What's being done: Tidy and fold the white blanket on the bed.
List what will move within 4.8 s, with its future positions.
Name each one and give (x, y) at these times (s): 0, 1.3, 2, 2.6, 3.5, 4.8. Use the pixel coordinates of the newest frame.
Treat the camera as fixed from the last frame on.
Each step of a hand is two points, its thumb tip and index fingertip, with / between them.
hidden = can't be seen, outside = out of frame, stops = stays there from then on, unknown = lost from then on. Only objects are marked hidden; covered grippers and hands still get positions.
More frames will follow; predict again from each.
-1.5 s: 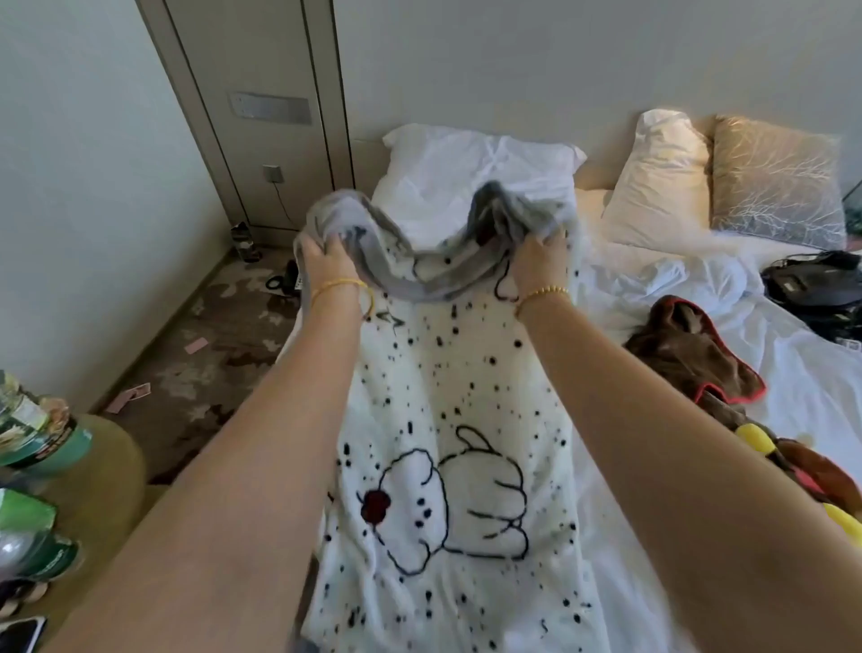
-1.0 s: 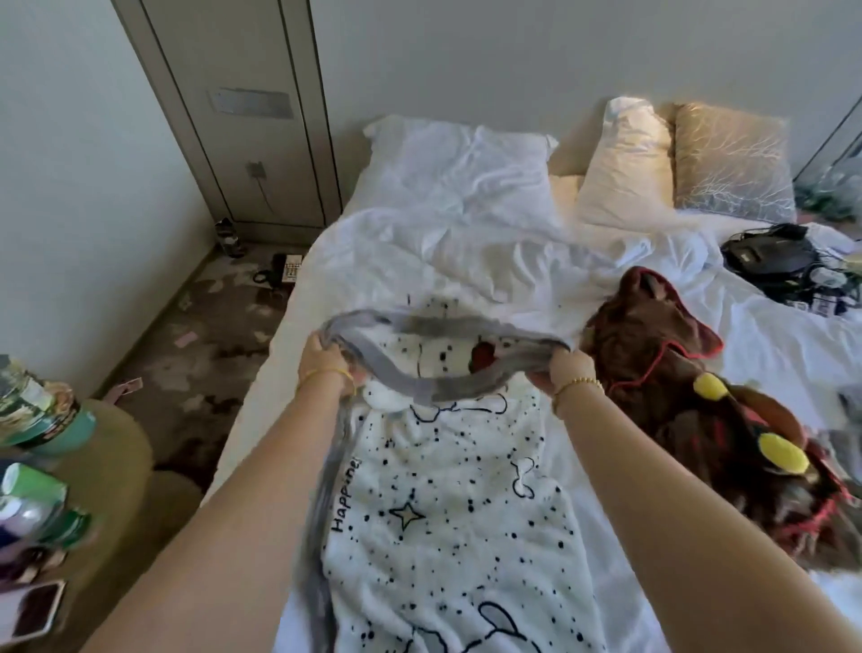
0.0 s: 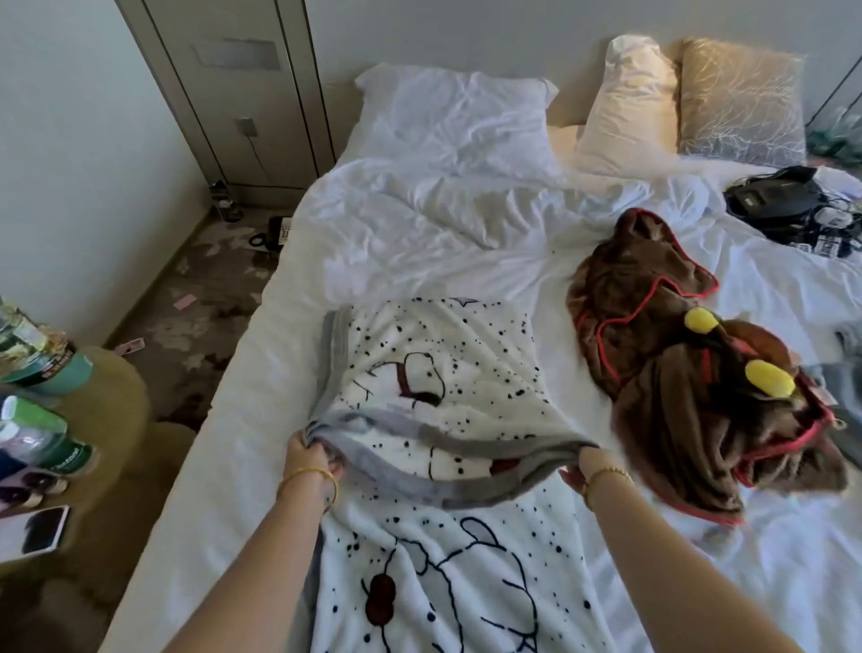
white spotted dog-print blanket: (444, 478) (451, 606) outside outside outside (442, 501)
left hand: (336, 452)/(335, 435) outside outside outside outside (358, 500)/(323, 515)
right hand: (582, 452)/(574, 454) outside outside outside outside (537, 471)/(559, 491)

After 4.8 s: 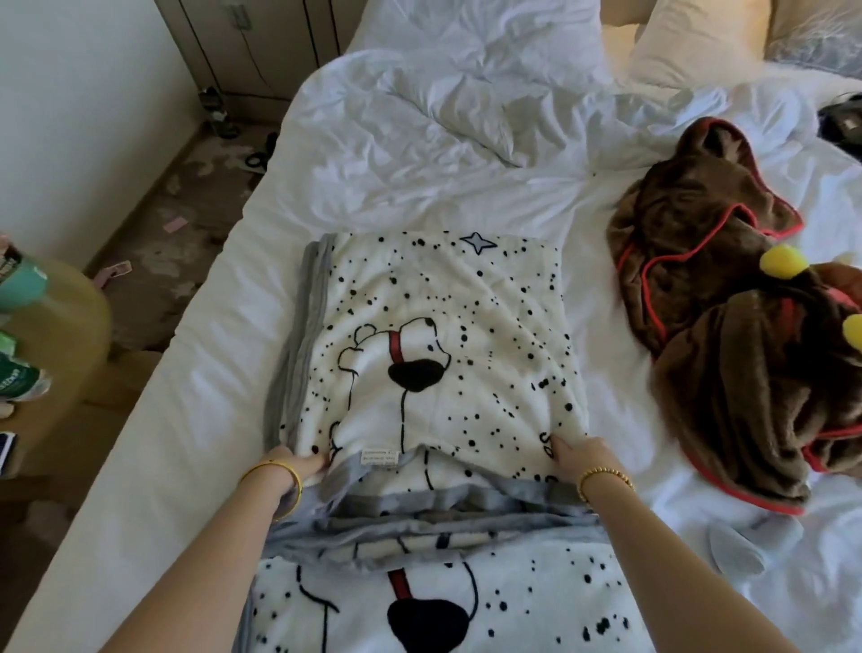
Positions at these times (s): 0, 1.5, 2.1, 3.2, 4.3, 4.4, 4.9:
white spotted dog-print blanket: (434, 458) (441, 481) (438, 479) (424, 252) (432, 457) (433, 461) (432, 453)
left hand: (332, 451)/(293, 464) (333, 476)/(280, 463) (359, 498)/(363, 473) (306, 77)/(280, 84) (420, 556)/(384, 530) (395, 582)/(368, 539) (358, 431)/(347, 387)
right hand: (553, 432)/(578, 456) (585, 440)/(580, 457) (555, 457)/(558, 467) (544, 91)/(549, 113) (464, 528)/(489, 525) (483, 559)/(499, 518) (531, 430)/(535, 384)

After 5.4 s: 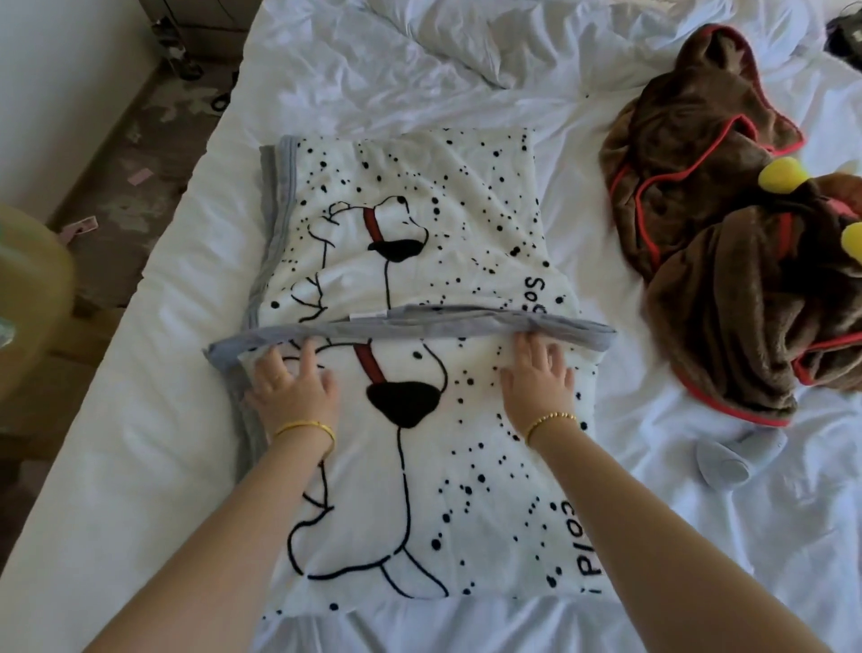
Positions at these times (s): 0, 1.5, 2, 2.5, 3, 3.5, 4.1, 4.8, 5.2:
white spotted dog-print blanket: (418, 370) (408, 371) (429, 301) (417, 269) (413, 290) (413, 290) (404, 294) (384, 253) (329, 257)
left hand: (326, 371)/(305, 341) (317, 507)/(320, 505) (336, 223)/(340, 228) (399, 228)/(404, 188) (380, 249)/(368, 217) (407, 227)/(400, 200) (379, 276)/(366, 251) (413, 164)/(417, 187) (277, 253)/(266, 252)
right hand: (507, 367)/(525, 328) (539, 496)/(519, 441) (554, 229)/(524, 237) (472, 230)/(467, 182) (483, 252)/(495, 225) (425, 226)/(428, 195) (542, 288)/(566, 296) (430, 241)/(448, 234) (348, 259)/(331, 242)

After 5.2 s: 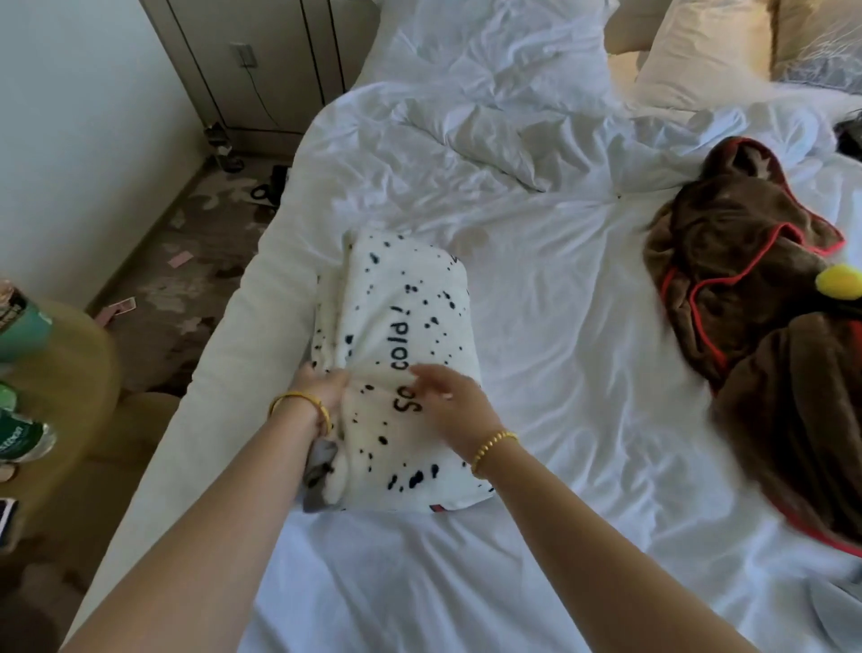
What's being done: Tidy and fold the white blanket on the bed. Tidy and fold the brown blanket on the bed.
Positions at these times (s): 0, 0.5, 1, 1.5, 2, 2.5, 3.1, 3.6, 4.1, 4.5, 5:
white spotted dog-print blanket: (397, 377) (372, 373) (377, 387) (377, 387) (380, 394) (370, 372) stops
brown blanket with red trim: (774, 337) (774, 337) (774, 337) (774, 337) (774, 337) (774, 337) (774, 337) (774, 337) (774, 337) (725, 336) (726, 349)
left hand: (344, 372)/(328, 366) (383, 357)/(378, 315) (344, 360)/(336, 328) (374, 311)/(365, 283) (308, 332)/(289, 319) (351, 417)/(335, 381) (325, 410)/(320, 378) (450, 398)/(439, 387) (810, 516)/(774, 461) (845, 486)/(849, 489) (797, 504)/(749, 499)
right hand: (424, 387)/(405, 366) (421, 396)/(409, 370) (428, 371)/(416, 356) (390, 310)/(398, 283) (435, 331)/(451, 317) (413, 426)/(425, 390) (425, 423)/(430, 392) (583, 478)/(567, 493) outside outside/(847, 565) outside

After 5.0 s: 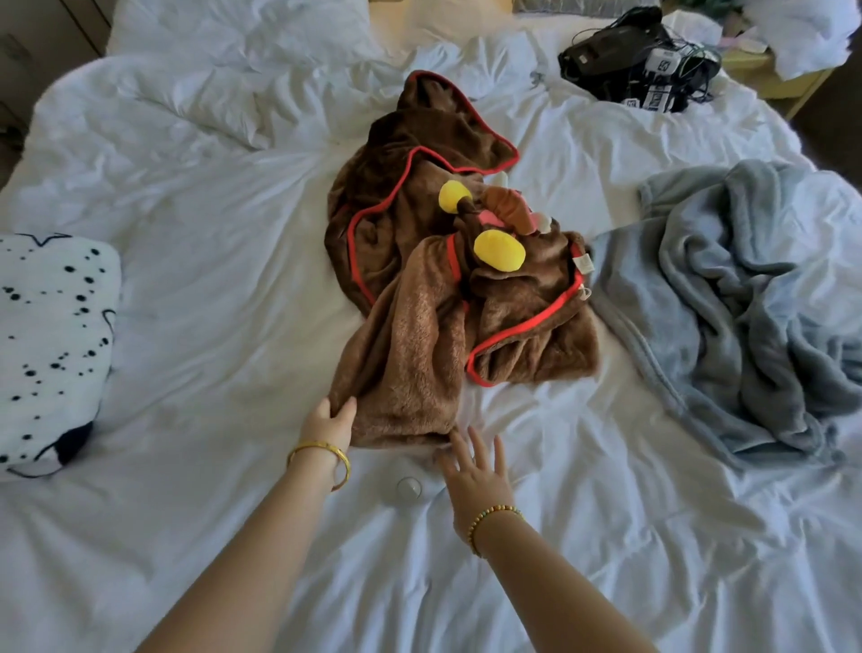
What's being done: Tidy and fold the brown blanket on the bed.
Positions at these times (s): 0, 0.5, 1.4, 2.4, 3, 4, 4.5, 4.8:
brown blanket with red trim: (444, 276) (446, 269) (405, 228) (369, 328) (352, 315) (416, 323) (471, 351) (475, 344)
left hand: (354, 396)/(343, 402) (320, 384)/(322, 351) unknown
right hand: (468, 485)/(443, 434) (456, 445)/(448, 396) unknown

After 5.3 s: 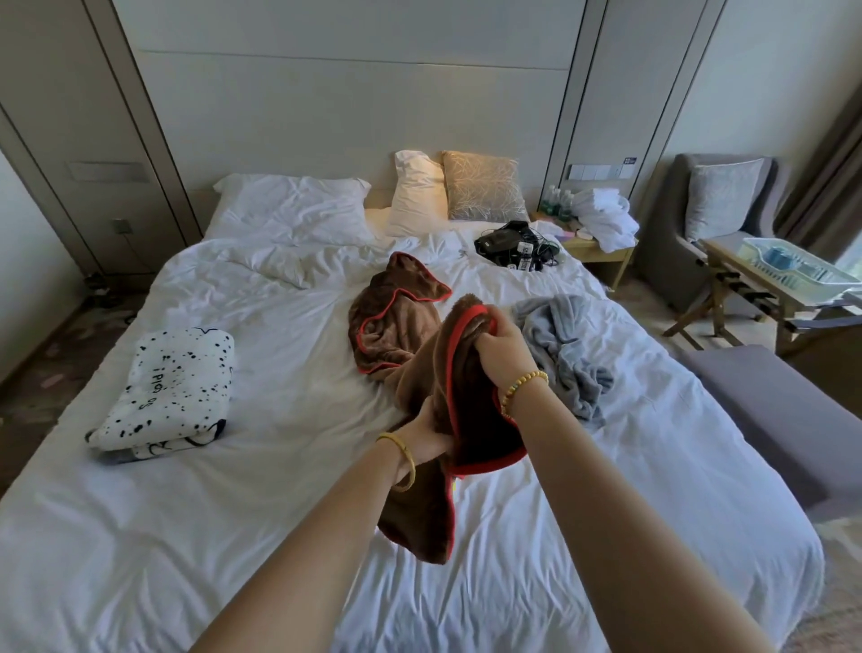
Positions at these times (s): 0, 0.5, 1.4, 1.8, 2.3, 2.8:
brown blanket with red trim: (434, 390) (446, 398) (422, 395) (427, 406) (408, 427) (410, 419)
left hand: (459, 443)/(444, 388) (393, 375)/(397, 377) (360, 437)/(366, 448) (364, 354)/(375, 360) (330, 474)/(314, 447) (329, 436)/(353, 410)
right hand: (481, 344)/(460, 316) (515, 383)/(530, 356) (463, 316)/(445, 319) (464, 424)/(468, 416) (504, 489)/(513, 453) (490, 452)/(482, 443)

